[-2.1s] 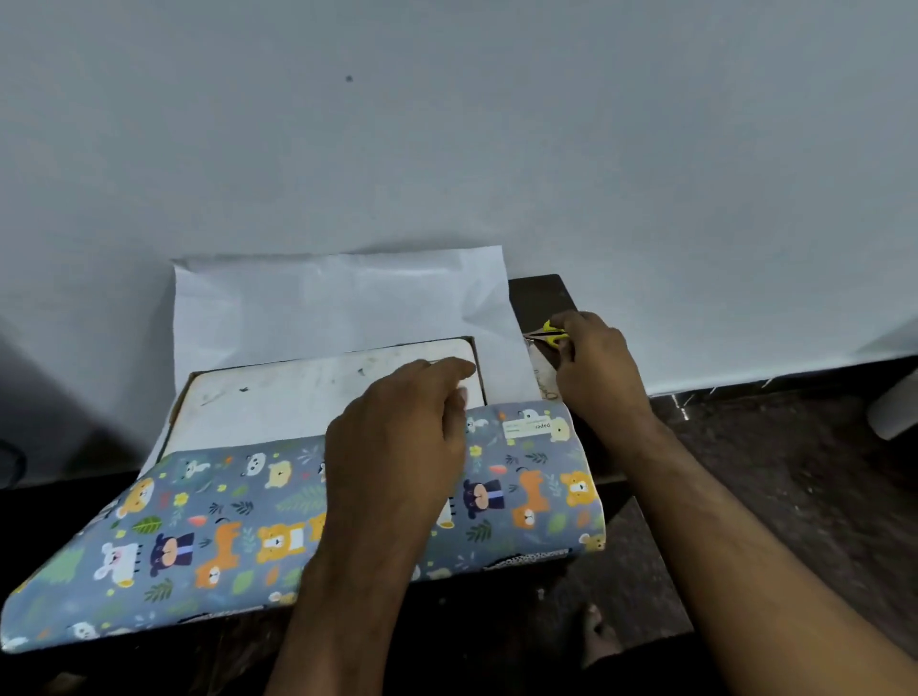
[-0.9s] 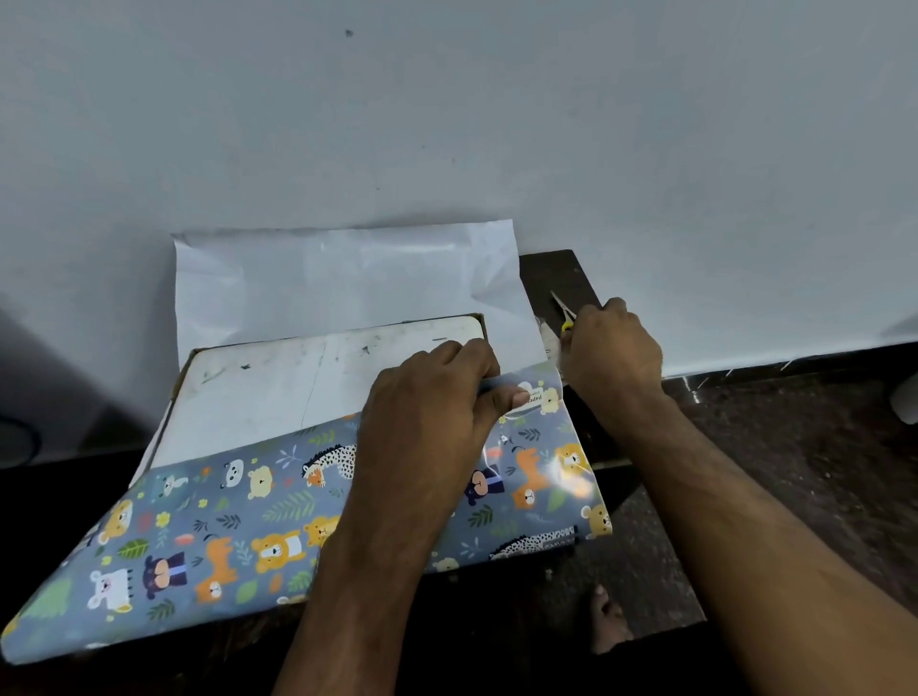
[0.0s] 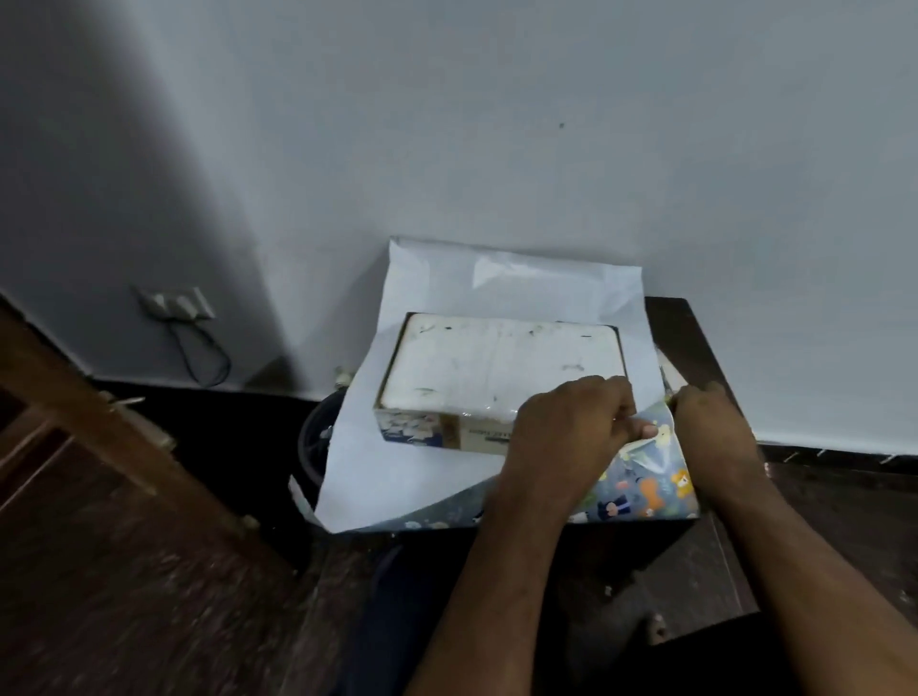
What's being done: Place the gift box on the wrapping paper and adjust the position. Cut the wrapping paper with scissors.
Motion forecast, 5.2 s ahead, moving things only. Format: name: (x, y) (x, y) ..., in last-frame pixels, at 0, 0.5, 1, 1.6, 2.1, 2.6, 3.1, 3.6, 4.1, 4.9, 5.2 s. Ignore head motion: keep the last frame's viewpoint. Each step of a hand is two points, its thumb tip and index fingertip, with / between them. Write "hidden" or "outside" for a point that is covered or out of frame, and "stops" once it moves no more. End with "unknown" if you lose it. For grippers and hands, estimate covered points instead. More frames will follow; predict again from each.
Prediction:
white cardboard gift box: (499, 376) (505, 383) (506, 386) (498, 380) (535, 357) (555, 366) (540, 367) (496, 363) (506, 383) (513, 361) (502, 354)
blue animal-print wrapping paper: (480, 416) (501, 406) stops
left hand: (656, 419)/(620, 420) (507, 395)/(493, 390) (451, 403)/(389, 394) (468, 364)/(391, 351) (531, 391)/(473, 343) (524, 404)/(500, 341) (486, 379)/(460, 357) (364, 418)/(327, 439) (462, 360)/(436, 389) (550, 374)/(549, 387) (526, 372)/(540, 392)
right hand: (672, 416)/(679, 420) (629, 390)/(627, 387) (624, 388)/(606, 412) (598, 396)/(591, 407) (569, 439)/(554, 438) (612, 385)/(605, 412) (587, 376)/(599, 380) (537, 370)/(544, 378) (566, 380)/(554, 381) (602, 346)/(604, 348) (596, 342)/(591, 342)

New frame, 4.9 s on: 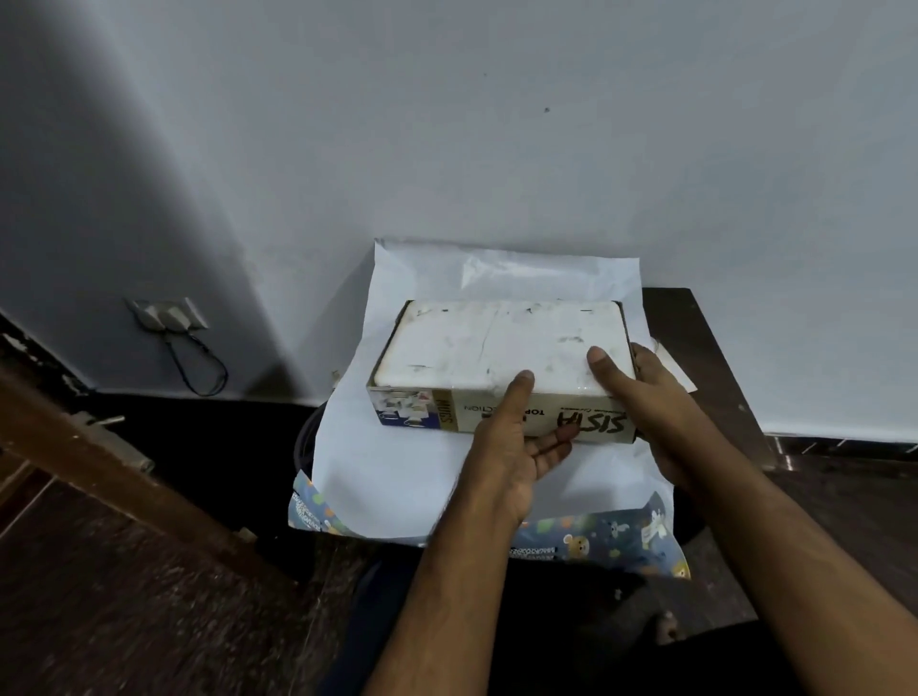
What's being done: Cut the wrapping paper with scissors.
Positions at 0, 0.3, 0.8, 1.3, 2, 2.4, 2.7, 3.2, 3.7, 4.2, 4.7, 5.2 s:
white cardboard gift box: (505, 363) (494, 356) (479, 361) (482, 361) (458, 373) (425, 385) (435, 387) (461, 375) (497, 365) (494, 365) (495, 358) (495, 358)
blue animal-print wrapping paper: (495, 409) (495, 409) (495, 409) (495, 409) (505, 391) (500, 394) (497, 397) (491, 402) (491, 402) (491, 402) (494, 420) (503, 387)
left hand: (539, 378)/(540, 391) (515, 376)/(532, 397) (508, 386)/(518, 413) (428, 377)/(384, 382) (332, 483)/(320, 479) unknown
right hand: (593, 346)/(598, 347) (587, 343)/(584, 341) (578, 349)/(579, 362) (590, 345)/(588, 360) (451, 427)/(444, 400) (411, 434)/(403, 412) (412, 436)/(406, 412) (444, 435)/(437, 393) (568, 419)/(589, 353) (564, 427)/(591, 353) (491, 551)/(490, 528) (567, 372)/(567, 356)

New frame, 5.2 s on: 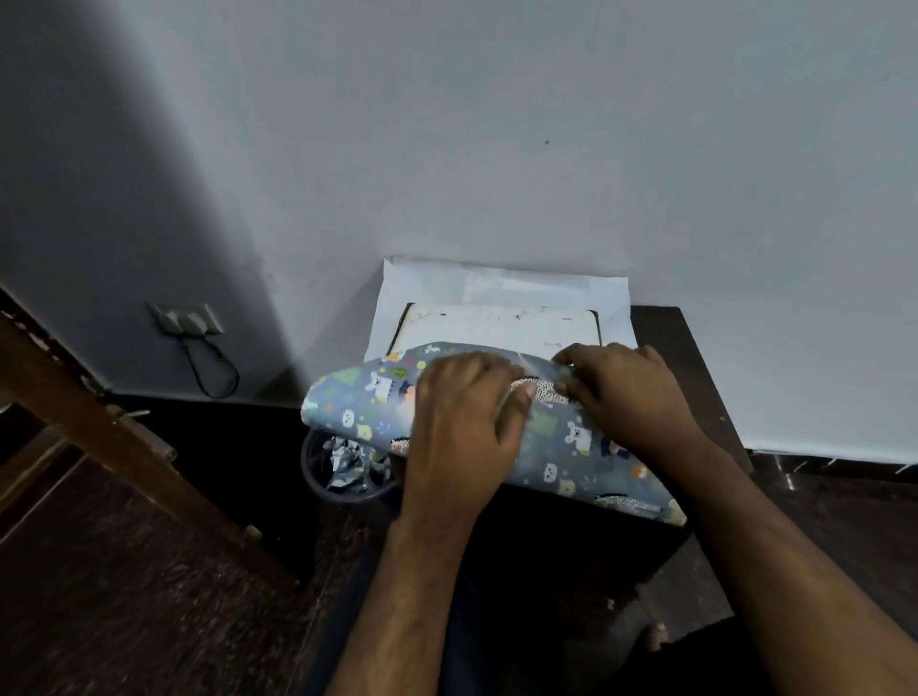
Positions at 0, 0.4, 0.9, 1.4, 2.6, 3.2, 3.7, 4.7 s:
blue animal-print wrapping paper: (499, 387) (485, 357) (501, 352) (492, 356) (495, 375) (482, 383) (475, 380) (467, 385)
left hand: (524, 383)/(516, 373) (521, 357)/(498, 349) (499, 338)/(495, 339) (497, 327)/(492, 331) (492, 334)/(482, 318) (453, 343)/(456, 340) (488, 339)/(462, 354) (539, 339)/(502, 347)
right hand: (556, 374)/(557, 360) (552, 313)/(541, 308) (513, 334)/(509, 327) (515, 276)/(529, 261) (508, 312)/(500, 302) (491, 378)/(487, 364) (528, 373)/(546, 353) (604, 353)/(593, 362)

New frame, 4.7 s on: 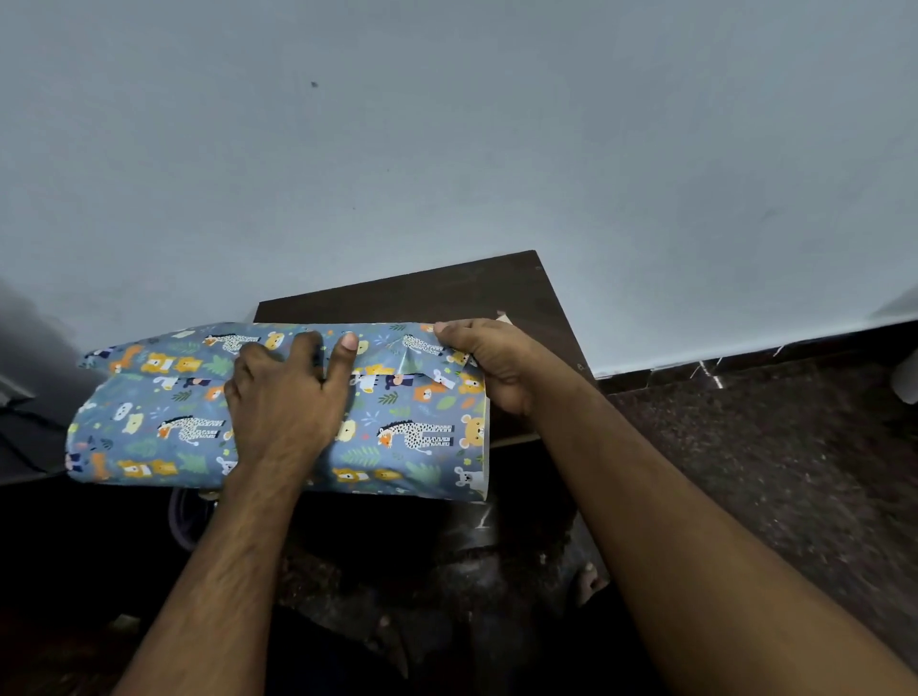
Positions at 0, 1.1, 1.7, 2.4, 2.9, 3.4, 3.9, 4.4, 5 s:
blue animal-print wrapping paper: (294, 406) (303, 407) (306, 406) (303, 405) (267, 419) (279, 465) stops
yellow-handled scissors: hidden hidden hidden hidden hidden (504, 388) (503, 395) (476, 389) (383, 542)
left hand: (345, 337)/(319, 352) (370, 353)/(316, 328) (372, 352)/(311, 327) (367, 342)/(276, 300) (426, 441)/(358, 325) (453, 514)/(429, 504) (457, 488)/(438, 409) (455, 492)/(429, 438) (369, 452)/(426, 483)
right hand: (433, 333)/(426, 345) (440, 333)/(441, 318) (430, 337)/(457, 334) (455, 291)/(479, 299) (456, 330)/(426, 327) (527, 384)/(508, 358) (523, 392)/(532, 370) (482, 399)/(501, 379) (413, 521)/(395, 490)

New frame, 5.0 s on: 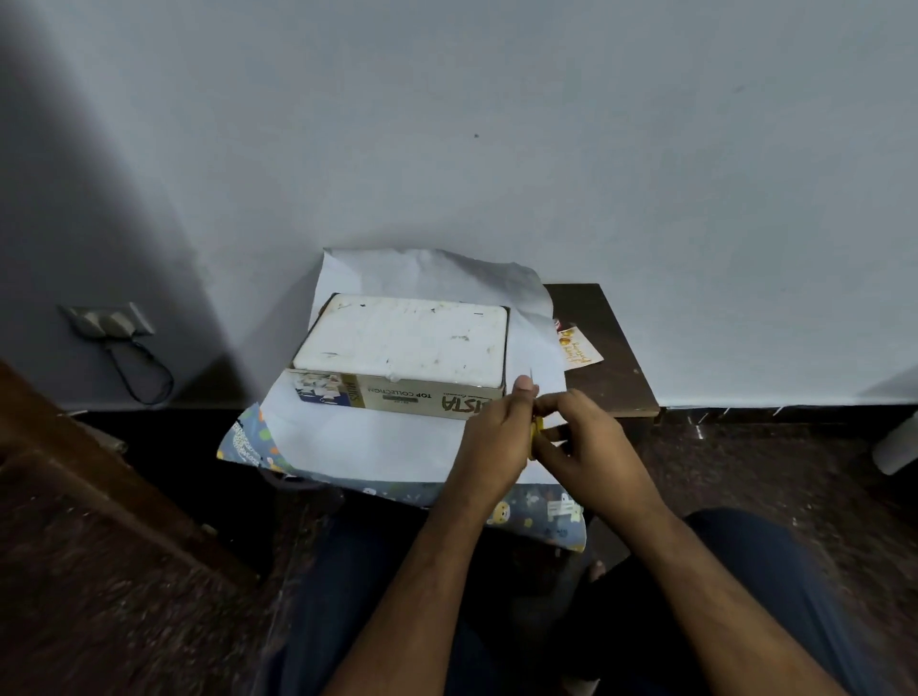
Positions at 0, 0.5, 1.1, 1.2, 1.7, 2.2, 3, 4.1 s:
blue animal-print wrapping paper: (413, 402) (420, 421) (410, 435) (409, 431) (422, 438) (424, 435) (425, 433) (432, 424)
yellow-handled scissors: (538, 428) (561, 489) (644, 655) (647, 646) (761, 620) (744, 620) (736, 616) (726, 614)
left hand: (527, 375)/(555, 406) (533, 614)/(512, 531) (625, 559)/(610, 558) (617, 562)/(594, 565) (642, 562)/(663, 529) (644, 552)/(663, 521) (658, 559)/(668, 534) (653, 555)/(658, 541)
right hand: (535, 435)/(527, 411) (553, 495)/(556, 466) (632, 627)/(627, 575) (637, 612)/(629, 562) (753, 618)/(697, 559) (727, 607)/(683, 569) (735, 610)/(689, 581) (735, 614)/(687, 596)

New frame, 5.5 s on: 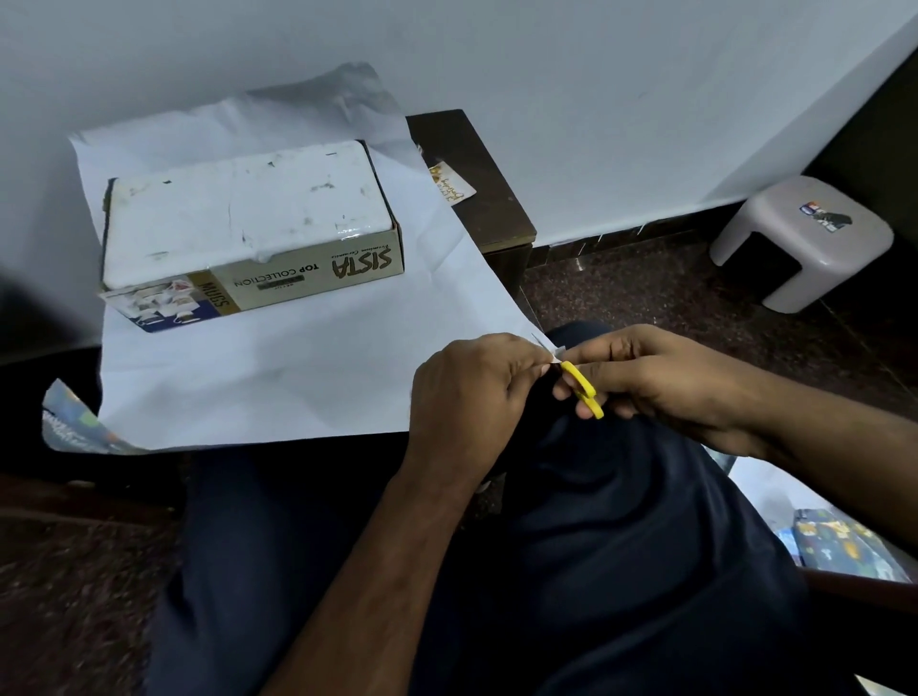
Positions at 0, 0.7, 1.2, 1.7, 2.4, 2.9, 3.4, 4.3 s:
yellow-handled scissors: (577, 382) (567, 377) (562, 363) (550, 363) (540, 357) (534, 352) (530, 351) (518, 339)
left hand: (540, 356)/(550, 352) (536, 355)/(546, 353) (539, 366)/(550, 357) (538, 379)/(543, 366) (544, 383)/(546, 373) (545, 384)/(544, 378) (549, 387)/(548, 377) (523, 369)/(514, 379)
right hand: (570, 378)/(550, 386) (560, 364)/(541, 376) (554, 355)/(538, 372) (542, 363)/(526, 368) (528, 351)/(518, 361) (525, 347)/(518, 357) (527, 346)/(510, 353) (509, 331)/(498, 346)

